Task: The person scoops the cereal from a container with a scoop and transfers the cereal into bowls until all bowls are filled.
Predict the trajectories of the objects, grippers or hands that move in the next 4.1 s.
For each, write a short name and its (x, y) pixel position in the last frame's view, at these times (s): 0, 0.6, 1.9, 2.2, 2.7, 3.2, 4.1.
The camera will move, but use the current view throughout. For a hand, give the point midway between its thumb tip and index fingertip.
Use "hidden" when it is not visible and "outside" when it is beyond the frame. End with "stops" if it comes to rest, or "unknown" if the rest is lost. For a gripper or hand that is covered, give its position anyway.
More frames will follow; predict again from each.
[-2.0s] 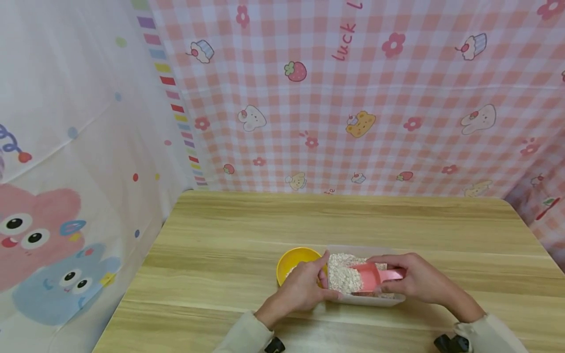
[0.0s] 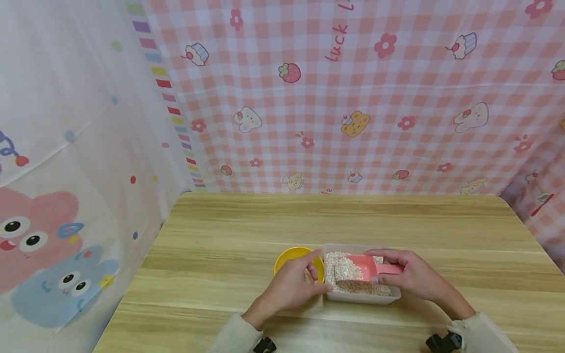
pink plastic scoop: (365, 269) (364, 269) (365, 268) (365, 268) (365, 267) (364, 264) (355, 256)
left hand: (324, 264) (296, 253) (295, 264) (296, 265) unknown
right hand: (364, 263) (363, 262) (364, 262) (364, 261) (363, 261) (363, 259) (355, 252)

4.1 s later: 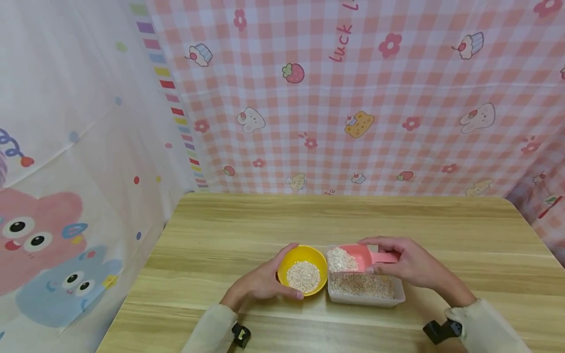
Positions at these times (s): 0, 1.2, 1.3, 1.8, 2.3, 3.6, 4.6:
pink plastic scoop: (358, 258) (335, 257) (334, 257) (327, 258) (325, 260) (322, 264) (354, 253)
right hand: (359, 254) (335, 251) (333, 252) (326, 253) (323, 255) (315, 262) (350, 250)

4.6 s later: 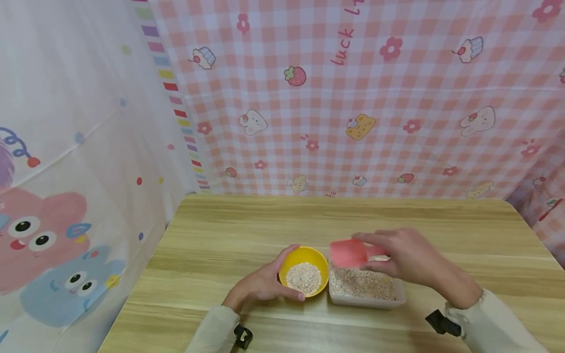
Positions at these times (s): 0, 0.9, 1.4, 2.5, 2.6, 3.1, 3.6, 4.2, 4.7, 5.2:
pink plastic scoop: (355, 254) (383, 265) (383, 268) (379, 269) (378, 269) (373, 273) (370, 276) stops
right hand: (351, 251) (378, 263) (377, 265) (373, 264) (373, 264) (368, 267) (362, 271) (365, 270) (365, 268) (367, 265)

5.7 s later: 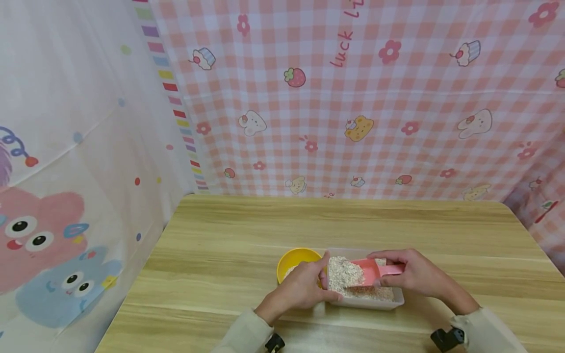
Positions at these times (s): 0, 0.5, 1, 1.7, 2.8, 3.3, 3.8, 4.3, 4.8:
left hand: (331, 269) (331, 268) (332, 268) (316, 260) (291, 262) (295, 265) stops

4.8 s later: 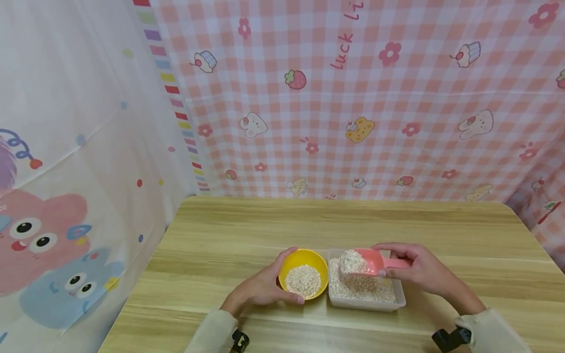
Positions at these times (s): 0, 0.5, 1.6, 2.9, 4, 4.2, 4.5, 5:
pink plastic scoop: (371, 262) (365, 258) (342, 257) (334, 261) (337, 258) (337, 258) (337, 257) (332, 255)
right hand: (371, 257) (365, 253) (340, 253) (334, 256) (335, 254) (335, 254) (334, 254) (329, 252)

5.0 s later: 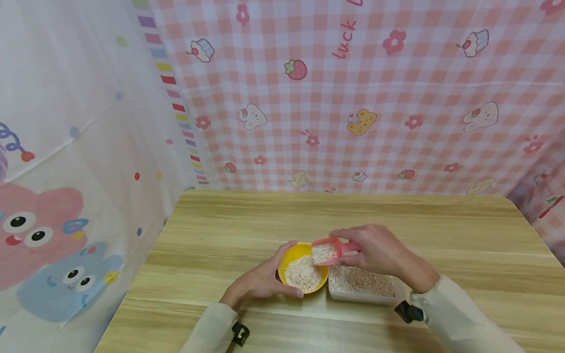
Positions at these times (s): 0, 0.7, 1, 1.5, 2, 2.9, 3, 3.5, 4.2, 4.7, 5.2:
pink plastic scoop: (332, 250) (325, 251) (326, 250) (329, 250) (340, 248) (371, 261) (373, 263) (379, 270) (379, 275) (375, 277) (373, 279)
right hand: (330, 247) (319, 248) (321, 248) (325, 248) (339, 246) (368, 258) (369, 259) (376, 265) (375, 270) (371, 272) (367, 271)

